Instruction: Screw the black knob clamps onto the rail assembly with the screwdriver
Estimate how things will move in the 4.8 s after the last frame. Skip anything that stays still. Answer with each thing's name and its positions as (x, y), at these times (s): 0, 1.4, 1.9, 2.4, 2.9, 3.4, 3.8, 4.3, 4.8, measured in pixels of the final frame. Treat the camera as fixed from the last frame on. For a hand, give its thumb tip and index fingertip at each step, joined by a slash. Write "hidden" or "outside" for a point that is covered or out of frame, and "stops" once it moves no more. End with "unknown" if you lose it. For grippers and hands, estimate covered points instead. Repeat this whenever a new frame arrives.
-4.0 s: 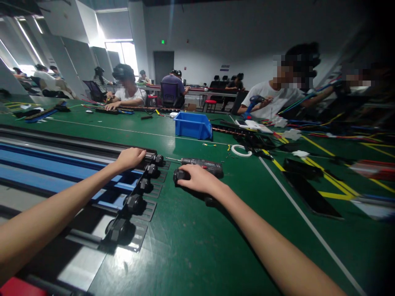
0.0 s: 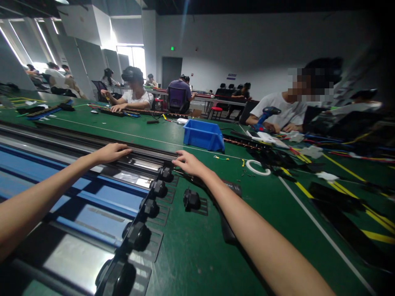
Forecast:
long black rail: (111, 143) (99, 147) stops
set of blue and silver rails with knobs: (83, 195) (83, 195) (83, 195) (58, 193) (42, 199) (16, 215) (3, 223) (33, 214) (39, 219)
left hand: (131, 152)/(131, 152) (131, 151)/(128, 154) (130, 152)/(128, 153) (130, 152)/(124, 157) (127, 155)/(121, 160) (121, 159)/(114, 164) (119, 160)/(112, 165) (119, 161)/(113, 166) (136, 163)/(130, 167)
right hand: (174, 162)/(174, 165) (170, 148)/(169, 157) outside/(83, 267) outside/(94, 284) outside outside outside outside (195, 208)/(192, 194)

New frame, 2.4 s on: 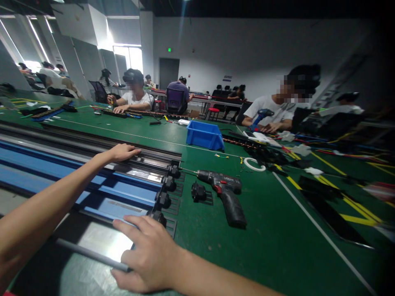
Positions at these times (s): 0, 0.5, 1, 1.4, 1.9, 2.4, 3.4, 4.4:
black knob clamp: (200, 192) (200, 192) (200, 192) (200, 192) (200, 192) (198, 192) (183, 171) (183, 172)
set of blue and silver rails with knobs: (90, 186) (79, 191) (62, 203) (55, 209) (70, 204) (80, 207) stops
left hand: (140, 151)/(133, 156) (138, 154)/(131, 159) (134, 157)/(125, 162) (132, 158)/(125, 164) (133, 159)/(125, 164) (150, 161)/(142, 164) (156, 164)/(149, 168) (156, 165)/(149, 168)
right hand: (109, 293)/(128, 259) outside/(117, 275) outside outside outside/(95, 294) (204, 198)/(201, 186) (187, 176)/(185, 164) (189, 182)/(186, 168)

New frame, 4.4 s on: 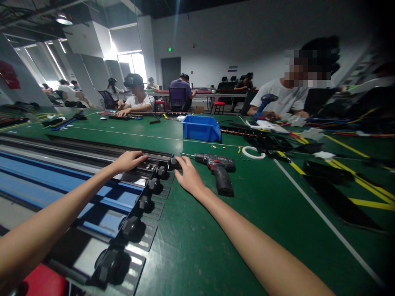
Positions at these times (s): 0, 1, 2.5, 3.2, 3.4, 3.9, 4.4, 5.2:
right hand: (178, 171)/(175, 158) (177, 173)/(174, 158) (175, 175)/(172, 168) (175, 176)/(172, 168) (175, 176)/(172, 168) (174, 176)/(171, 167) (186, 152)/(184, 150) (236, 166)/(233, 165)

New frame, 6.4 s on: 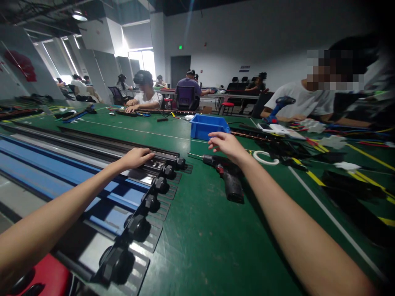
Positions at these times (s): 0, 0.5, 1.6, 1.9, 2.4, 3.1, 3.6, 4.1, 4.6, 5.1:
black and red cordless screwdriver: (227, 169) (227, 169) (227, 169) (227, 169) (227, 169) (226, 167) (245, 158) (279, 141) (309, 135) (242, 155)
left hand: (154, 155)/(149, 159) (155, 154)/(150, 159) (155, 155)/(150, 159) (155, 155)/(150, 159) (155, 155)/(150, 159) (154, 155)/(149, 159) (154, 155)/(150, 160) (154, 155)/(149, 160) (154, 156)/(150, 160) (177, 153)/(173, 154)
right hand: (212, 140)/(208, 136) (187, 150)/(185, 151) (187, 154)/(185, 154) (187, 154)/(185, 154) (195, 146)/(193, 144) (222, 172)/(229, 180) (241, 166)/(240, 173) (280, 147)/(263, 140) (336, 128)/(284, 131) (238, 156)/(234, 157)

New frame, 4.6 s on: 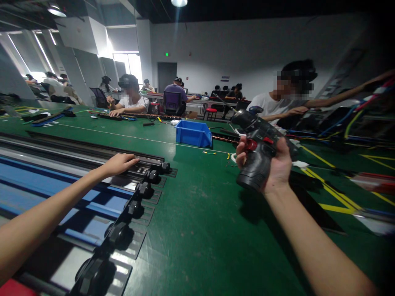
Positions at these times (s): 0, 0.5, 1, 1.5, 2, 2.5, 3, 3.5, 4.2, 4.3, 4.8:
black and red cordless screwdriver: (262, 141) (218, 159) (211, 165) (210, 167) (210, 168) (209, 167) (209, 165) (208, 166) (207, 168) (208, 168) (223, 173)
left hand: (139, 161)/(134, 165) (161, 158)/(158, 158) (164, 165)/(158, 168) stops
right hand: (279, 136)/(246, 137) (215, 159)/(212, 160) (208, 166)/(204, 169) (208, 169)/(203, 172) (208, 169)/(203, 172) (208, 169)/(202, 173) (204, 169)/(200, 174) (203, 168)/(201, 173) (203, 170)/(199, 173) (204, 170)/(200, 173) (218, 173)/(214, 174)

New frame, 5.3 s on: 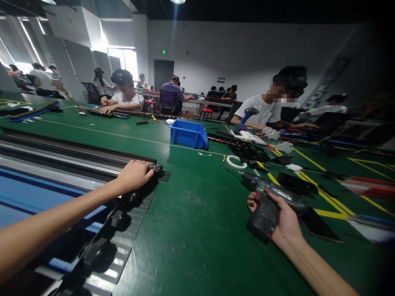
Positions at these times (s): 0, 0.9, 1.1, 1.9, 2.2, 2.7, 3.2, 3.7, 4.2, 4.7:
black and red cordless screwdriver: (272, 195) (267, 195) (265, 192) (235, 206) (234, 207) (235, 206) (234, 205) (235, 204) (205, 179) (204, 182)
small silver screw: hidden (219, 167) (213, 165) (173, 182) (172, 184) (173, 181) (172, 183) (169, 180) (148, 165) (149, 168)
left hand: (156, 169)/(149, 172) (156, 169)/(149, 172) (157, 170)/(151, 167) (174, 190)/(175, 180) (173, 188)/(174, 186) (173, 181)/(172, 185) (175, 181)/(173, 187) (171, 171)/(171, 165) (147, 171)/(155, 163) (144, 170)/(154, 166)
right hand: (268, 195)/(263, 191) (263, 196)/(256, 191) (263, 197)/(253, 194) (238, 207)/(224, 215) (237, 210)/(223, 218) (237, 209)/(224, 216) (237, 209)/(224, 216) (237, 208)/(226, 216) (204, 182)/(197, 188) (203, 185)/(197, 190)

